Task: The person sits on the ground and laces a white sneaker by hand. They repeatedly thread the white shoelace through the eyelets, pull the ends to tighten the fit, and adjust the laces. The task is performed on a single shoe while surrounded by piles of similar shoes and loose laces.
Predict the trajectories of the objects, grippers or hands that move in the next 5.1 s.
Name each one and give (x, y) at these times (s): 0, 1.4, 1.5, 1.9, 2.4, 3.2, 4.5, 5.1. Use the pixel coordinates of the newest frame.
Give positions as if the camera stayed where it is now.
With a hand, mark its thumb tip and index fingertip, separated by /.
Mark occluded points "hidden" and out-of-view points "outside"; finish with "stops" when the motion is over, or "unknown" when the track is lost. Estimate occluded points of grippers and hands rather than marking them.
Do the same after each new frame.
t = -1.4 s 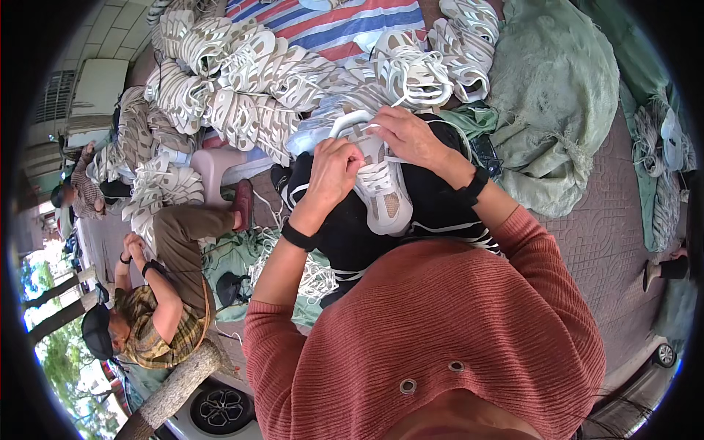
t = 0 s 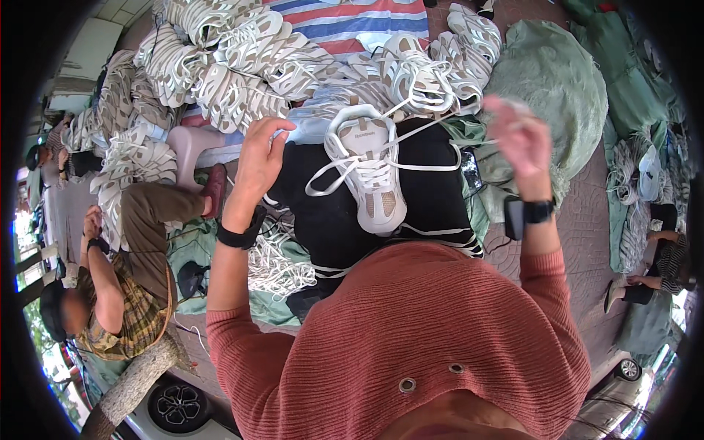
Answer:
left hand: (285, 135)/(290, 128) (356, 160)/(358, 151) (358, 160)/(360, 152) (360, 162)/(361, 159) (353, 142)/(350, 134) (380, 218)/(385, 213) (345, 150)/(347, 145) (353, 163)/(354, 157)
right hand: (513, 121)/(502, 107) (374, 145)/(373, 135) (379, 152)/(373, 141) (382, 163)/(374, 158) (387, 138)/(391, 137) (382, 145)/(384, 145) (378, 149)/(381, 148) (374, 165)/(371, 147)

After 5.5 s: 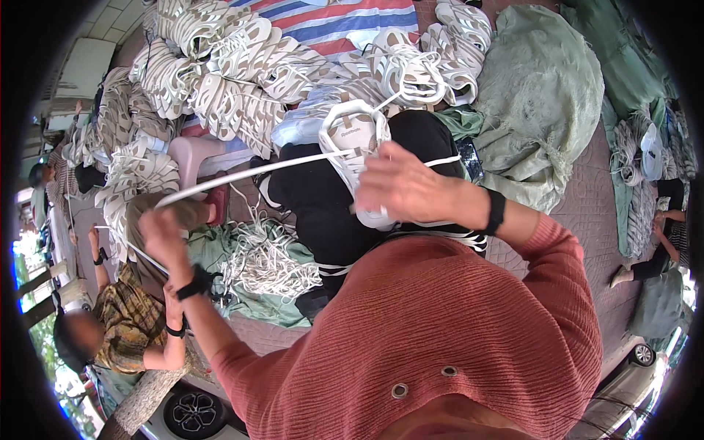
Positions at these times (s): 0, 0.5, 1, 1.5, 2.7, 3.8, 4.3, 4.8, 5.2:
white and beige sneaker upper with laces: (359, 157) (359, 157) (359, 157) (369, 167) (376, 165) (370, 170) (361, 171) (365, 166) (365, 167)
white shoelace: (343, 157) (362, 165) (365, 166) (369, 166) (371, 163) (366, 168) (363, 168) (369, 157) (367, 159)
left hand: (165, 208)/(161, 211) (144, 262)/(148, 260) (220, 215)/(213, 215) (351, 159)/(348, 150) (202, 278)/(201, 279) (340, 162)/(337, 163) (342, 181)/(334, 167) (342, 159)/(340, 153) (345, 162)/(343, 158)
right hand: (369, 209)/(372, 201) (485, 293)/(474, 295) (519, 192)/(516, 206) (412, 158)/(417, 153) (559, 136)/(556, 126) (353, 155)/(346, 149) (349, 158)/(346, 156) (568, 59)/(563, 51) (549, 60)/(543, 55)

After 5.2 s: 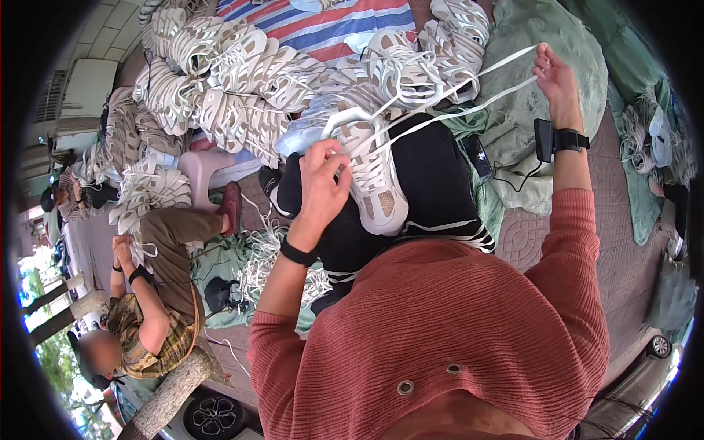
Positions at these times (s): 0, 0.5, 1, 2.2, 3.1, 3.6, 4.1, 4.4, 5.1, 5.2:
white shoelace: (368, 166) (369, 164) (371, 169) (370, 173) (363, 169) (369, 173) (369, 168) (347, 156) (372, 164) (375, 162)
left hand: (346, 171)/(344, 167) (333, 157)/(337, 147) (359, 148)/(357, 143) (358, 148)/(357, 149) (165, 151)/(173, 148) (155, 138)/(157, 140) (146, 181)/(149, 181) (159, 206)/(159, 207) (314, 165)/(316, 166) (332, 163)/(330, 164)
right hand: (548, 49)/(541, 44) (572, 48)/(567, 37) (414, 125)/(396, 111) (383, 155)/(393, 149) (383, 166)/(385, 166) (379, 160)/(375, 158) (388, 187)/(373, 176) (336, 187)/(322, 173) (548, 108)/(546, 101) (543, 107)/(542, 100)

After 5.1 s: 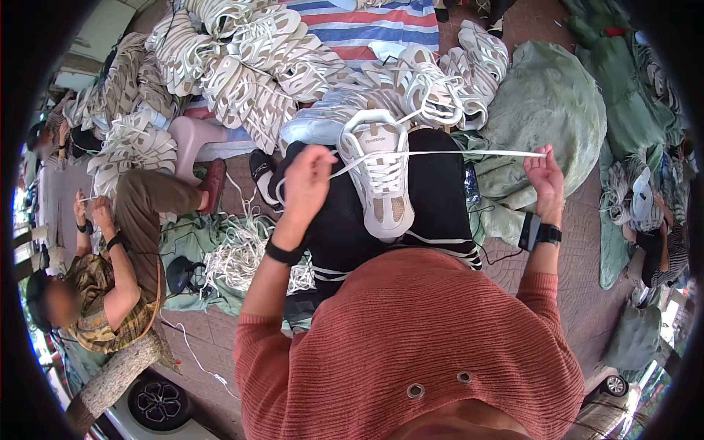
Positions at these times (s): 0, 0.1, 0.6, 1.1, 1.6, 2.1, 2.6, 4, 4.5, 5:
left hand: (327, 157)/(327, 158) (345, 159)/(343, 159) (354, 156)/(348, 162) (350, 174)/(348, 168) (354, 162)/(358, 143) (365, 124)/(365, 116) (329, 132)/(323, 129) (387, 151)/(389, 147) (137, 92)/(132, 94) (187, 76)/(193, 71)
right hand: (549, 152)/(549, 146) (544, 150)/(544, 144) (368, 147)/(361, 144) (387, 133)/(377, 133) (504, 108)/(501, 115) (410, 141)/(415, 160) (408, 145)/(409, 146) (403, 155)/(404, 130) (403, 144)/(394, 132) (385, 131)/(382, 136)

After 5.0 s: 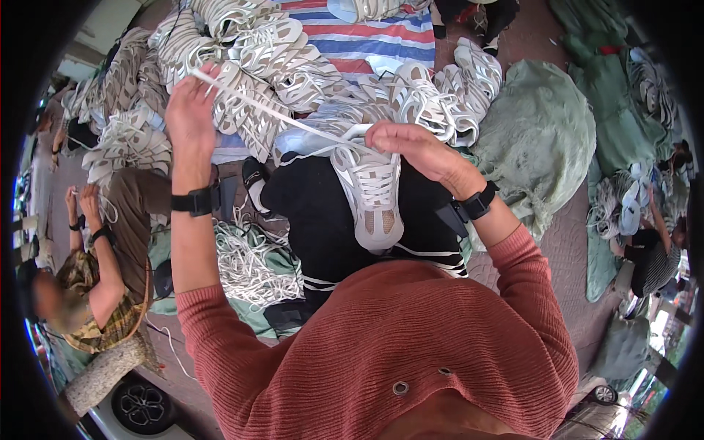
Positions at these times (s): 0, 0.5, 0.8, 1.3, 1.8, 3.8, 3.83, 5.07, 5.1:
white shoelace: (371, 181) (368, 182) (366, 180) (363, 200) (371, 180) (368, 180) (369, 180) (379, 184) (379, 184)
left hand: (190, 78)/(196, 73) (204, 69)/(220, 58) (203, 70)/(206, 71) (218, 99)/(223, 77) (248, 198)/(253, 204) (358, 160)/(356, 148) (363, 159)/(362, 146) (379, 158)/(382, 153) (380, 158)/(382, 153)
right hand: (380, 146)/(376, 151) (392, 168)/(389, 166) (384, 148)/(382, 147) (338, 148)/(350, 147) (511, 152)/(507, 155) (450, 132)/(447, 138) (441, 136)/(438, 141) (398, 167)/(398, 172) (398, 166)/(398, 172)

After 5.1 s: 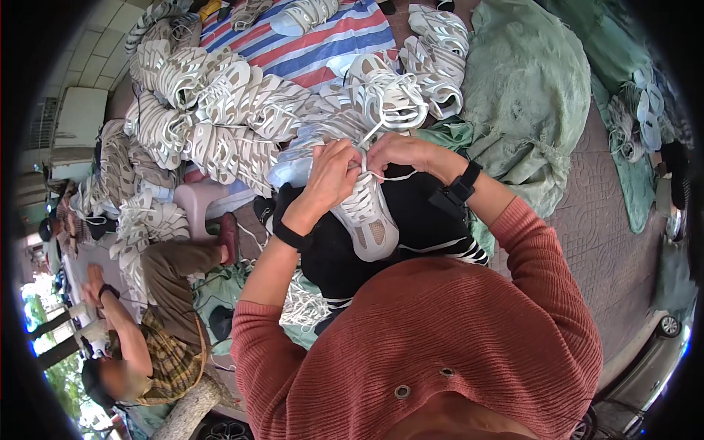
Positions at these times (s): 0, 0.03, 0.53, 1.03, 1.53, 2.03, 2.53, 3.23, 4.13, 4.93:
white and beige sneaker upper with laces: (362, 202) (362, 203) (360, 198) (358, 194) (339, 98) (322, 117) (318, 108) (325, 97) (304, 136) (304, 136)
stack of unlaced white and beige sneaker uppers: hidden hidden hidden hidden (367, 202) (363, 196) (364, 201) (360, 202) (357, 218) (355, 209)
left hand: (355, 170)/(355, 164) (356, 170)/(355, 165) (223, 174)/(221, 175) (301, 220)/(294, 213) (370, 174)/(319, 149) (321, 143)/(328, 148) (339, 180)/(328, 161) (355, 167)/(326, 149) (350, 192)/(317, 163) (344, 218)/(311, 183)
right hand: (375, 172)/(378, 177) (376, 171)/(378, 176) (386, 163)/(380, 153) (399, 248)/(349, 243) (335, 64)/(319, 54) (355, 169)/(349, 154) (334, 107)/(333, 107) (359, 113)/(350, 108) (348, 165)/(358, 167) (341, 178)/(333, 161)

